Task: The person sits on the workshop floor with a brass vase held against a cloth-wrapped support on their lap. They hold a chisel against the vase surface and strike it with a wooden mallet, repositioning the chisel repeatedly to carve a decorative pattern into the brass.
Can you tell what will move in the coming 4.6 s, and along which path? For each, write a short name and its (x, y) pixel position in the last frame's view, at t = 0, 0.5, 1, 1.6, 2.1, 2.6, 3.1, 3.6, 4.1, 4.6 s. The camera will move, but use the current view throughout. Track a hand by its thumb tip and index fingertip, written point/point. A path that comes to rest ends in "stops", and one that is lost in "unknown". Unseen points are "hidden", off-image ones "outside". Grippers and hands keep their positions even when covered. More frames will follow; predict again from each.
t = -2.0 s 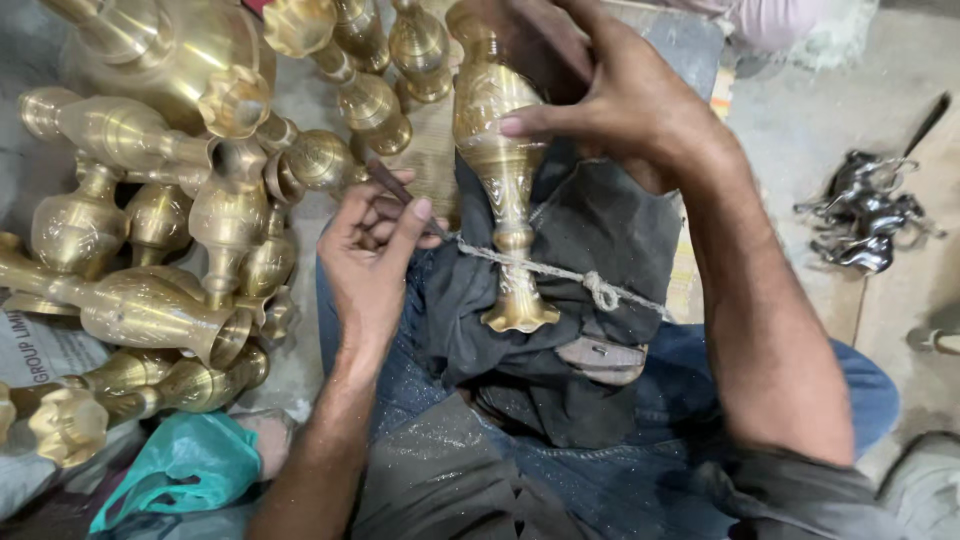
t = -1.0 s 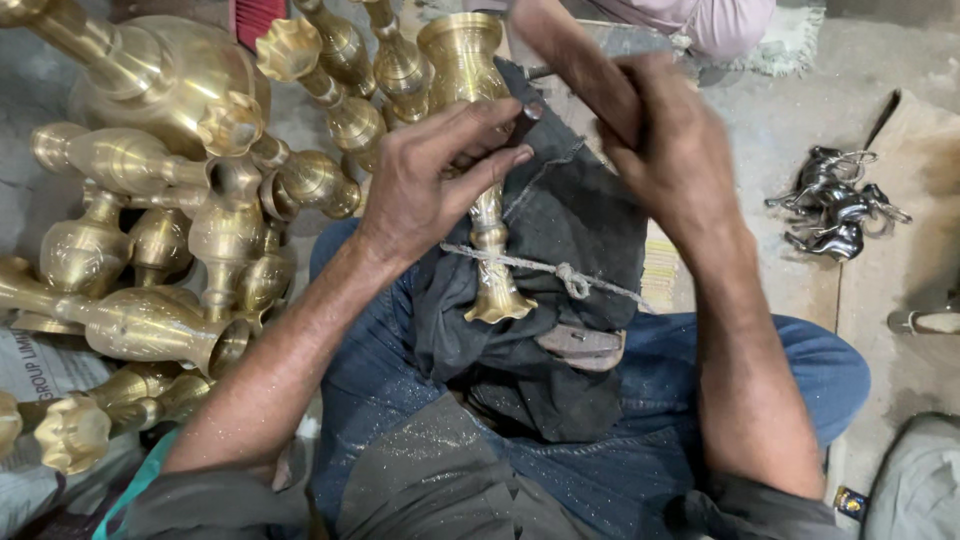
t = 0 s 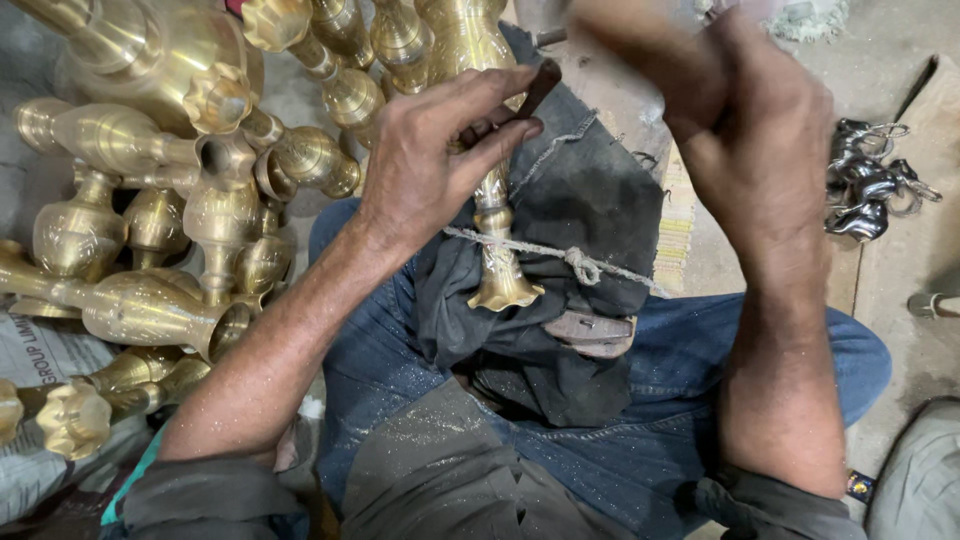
metal chisel: (533, 98) (531, 96) (526, 103) (527, 99) (524, 116) (527, 111) (521, 118) (516, 133) (499, 142) (481, 146)
wooden mallet: (678, 63) (703, 58) (641, 79) (638, 67) (633, 85) (654, 66) (691, 64) (621, 96) (629, 101) (624, 74)
left hand: (527, 135)/(527, 82) (525, 141)/(526, 84) (524, 143)/(523, 94) (523, 143)/(523, 89) (525, 151)/(522, 102) (521, 154)/(518, 98) (517, 155)/(519, 100) (505, 167)/(495, 138) (499, 172)/(503, 122) (483, 179)/(487, 134)
right hand: (664, 94)/(698, 43) (671, 90)/(692, 75) (665, 104)/(692, 82) (657, 114)/(679, 79) (656, 100)/(679, 81) (650, 93)/(686, 85) (656, 98)/(670, 86) (646, 105)/(671, 81) (664, 109)/(668, 92) (629, 103)/(631, 87)

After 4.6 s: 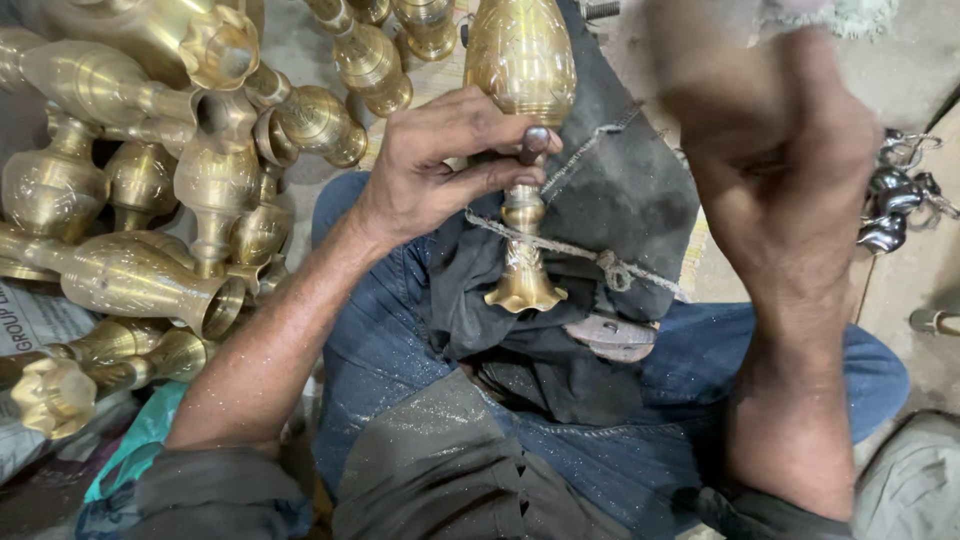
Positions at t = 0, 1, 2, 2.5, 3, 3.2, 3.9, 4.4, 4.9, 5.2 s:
metal chisel: (533, 145) (392, 134) (621, 111) (640, 137) (647, 116) (636, 117) (632, 112) (627, 137) (629, 138) (635, 126)
wooden mallet: (717, 83) outside (731, 17) (806, 94) (845, 88) (827, 97) (864, 73) (803, 110) (811, 110) (839, 85)
engraved brass vase: (521, 143) (515, 117) (580, 137) (585, 149) stops
left hand: (528, 183)/(542, 134) (429, 127)/(411, 87) (624, 156)/(630, 97) (636, 162)/(642, 124) (639, 157)/(650, 91) (630, 156)/(640, 95) (630, 152)/(630, 93) (628, 157)/(630, 111) (631, 161)/(630, 113) (634, 164)/(632, 111)
right hand: (712, 115)/(726, 101) (551, 106)/outside (672, 111)/outside (858, 89)/(904, 57) (873, 115)/(930, 55) (876, 113)/(921, 76) (876, 127)/(913, 90) (866, 116)/(903, 84) (884, 122)/(923, 103) (862, 143)/(901, 122)

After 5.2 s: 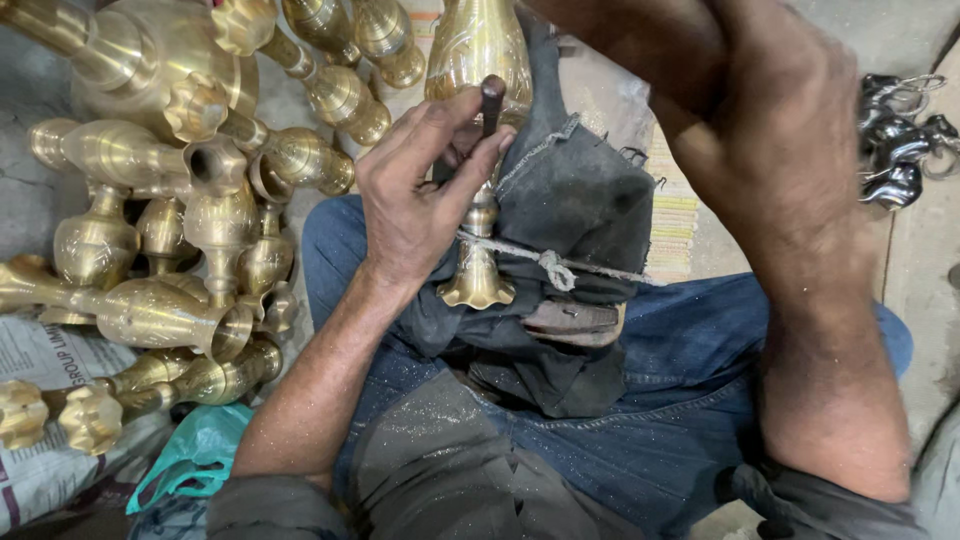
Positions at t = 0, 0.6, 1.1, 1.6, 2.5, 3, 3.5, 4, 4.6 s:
metal chisel: (490, 111) (497, 118) (503, 127) (507, 130) (514, 137) (518, 147) (516, 154) (379, 90) (482, 86)
wooden mallet: (653, 42) (664, 43) (631, 62) (617, 90) (659, 62) (688, 62) (716, 52) (514, 21) (483, 17)
engraved brass vase: (478, 141) (478, 141) (478, 141) (478, 141) (478, 141) (478, 141) (478, 141) (447, 128) (414, 133)
left hand: (502, 146)/(482, 97) (502, 149)/(490, 104) (505, 152)/(495, 112) (515, 161)/(499, 134) (521, 160)/(509, 126) (521, 167)/(515, 135) (516, 173)/(508, 143) (409, 120)/(383, 69) (476, 137)/(465, 72)
right hand: (696, 92)/(708, 67) (673, 56)/(690, 19) (700, 86)/(698, 64) (704, 88)/(702, 47) (707, 73)/(729, 26) (710, 66)/(711, 62) (665, 70)/(688, 25) (495, 97)/outside (463, 82)/outside

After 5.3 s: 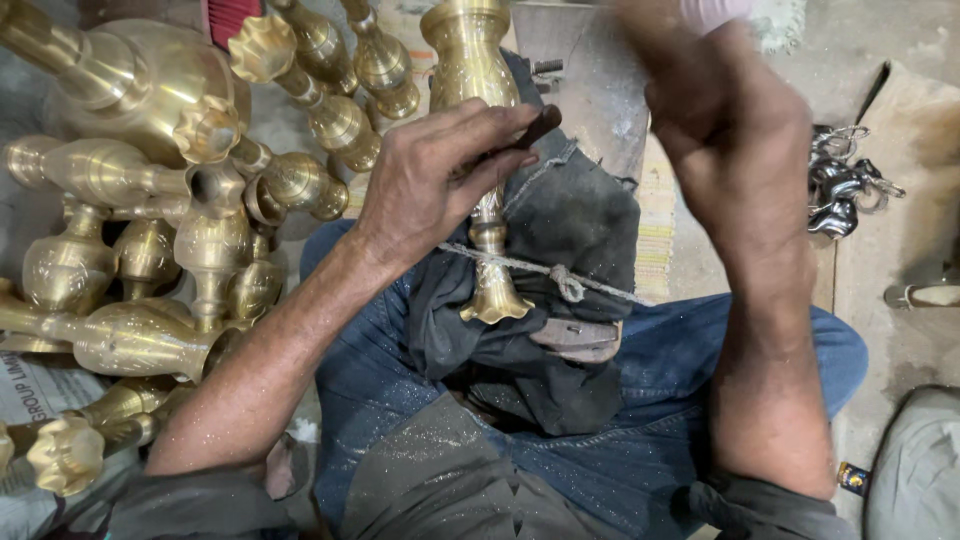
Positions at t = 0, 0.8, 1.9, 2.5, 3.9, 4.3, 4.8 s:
metal chisel: (537, 127) (532, 126) (530, 136) (520, 145) (505, 149) (499, 157) (497, 159)
wooden mallet: (675, 52) (654, 77) (681, 85) (615, 109) (682, 106) (611, 118) (673, 106)
left hand: (524, 172)/(527, 117) (525, 169)/(527, 121) (517, 170)/(520, 127) (515, 177)/(506, 141) (496, 186)/(499, 138) (492, 192)/(497, 143) (492, 193)/(495, 154)
right hand: (666, 113)/(693, 81) (643, 115)/(672, 77) (632, 106)/(666, 112) (641, 116)/(663, 90) (630, 125)/(664, 135) (641, 140)/(653, 124) (638, 139)/(656, 118)

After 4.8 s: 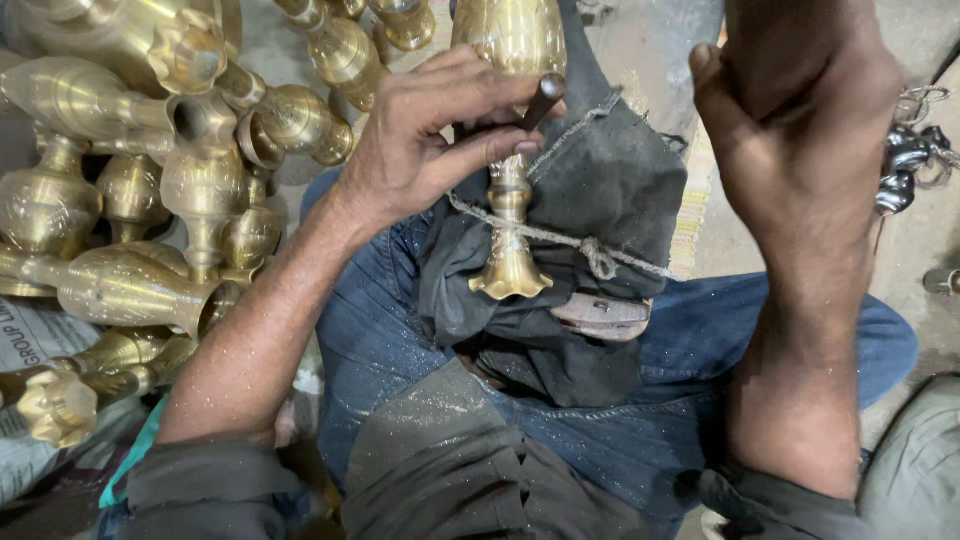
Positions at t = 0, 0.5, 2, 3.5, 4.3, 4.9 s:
metal chisel: (540, 105) hidden (569, 197) (585, 59) (583, 74) (571, 81)
wooden mallet: (780, 45) (649, 87) outside outside (749, 3) (740, 18)
engraved brass vase: (509, 126) (509, 126) (523, 96) (550, 108) stops
left hand: (531, 149)/(538, 99) (509, 155)/(522, 107) (571, 238)/(575, 201) (590, 103)/(575, 41) (589, 100)/(574, 46) (585, 106)/(571, 69)
right hand: (722, 88)/(753, 61) (721, 100)/(730, 80) (566, 67)/outside outside outside outside

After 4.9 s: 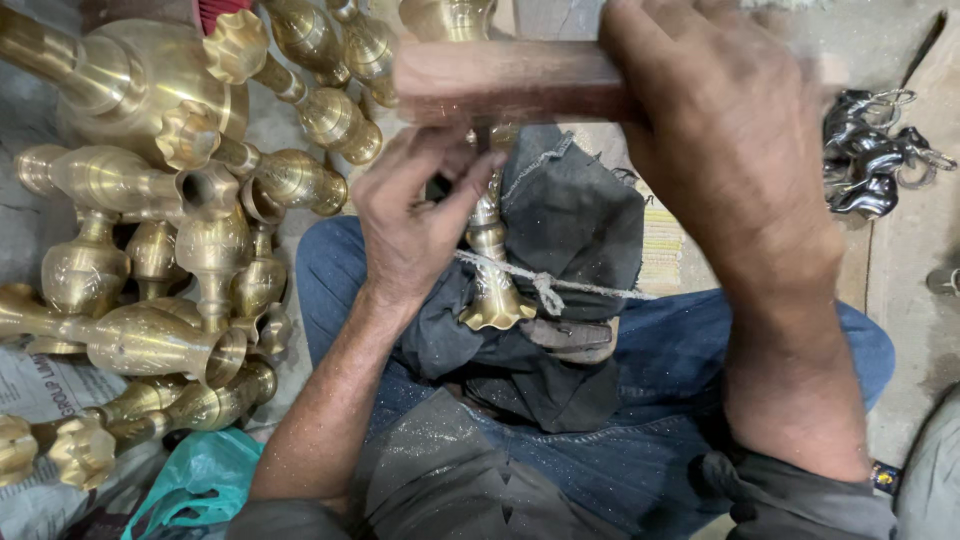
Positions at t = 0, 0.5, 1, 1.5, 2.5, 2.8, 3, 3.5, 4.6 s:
metal chisel: (482, 139) (478, 144) (484, 130) (487, 129) (500, 140) (504, 143) (504, 143) hidden hidden
wooden mallet: (593, 83) (578, 53) (590, 47) (617, 53) (600, 117) (635, 72) (642, 72) (596, 107) (612, 119)
left hand: (498, 158)/(478, 130) (496, 173)/(481, 128) (495, 167)/(476, 127) (499, 161)/(478, 121) (505, 183)/(486, 134) (507, 174)/(494, 133) (511, 173)/(496, 133) (519, 180)/(502, 150) (525, 211)/(508, 181)
right hand: (621, 57)/(623, 23) (627, 71)/(644, 25) (646, 80)/(651, 41) (661, 85)/(654, 53) (687, 107)/(677, 82) (664, 108)/(671, 72) (666, 111)/(669, 72) (646, 98)/(662, 64) (647, 74)/(657, 44)

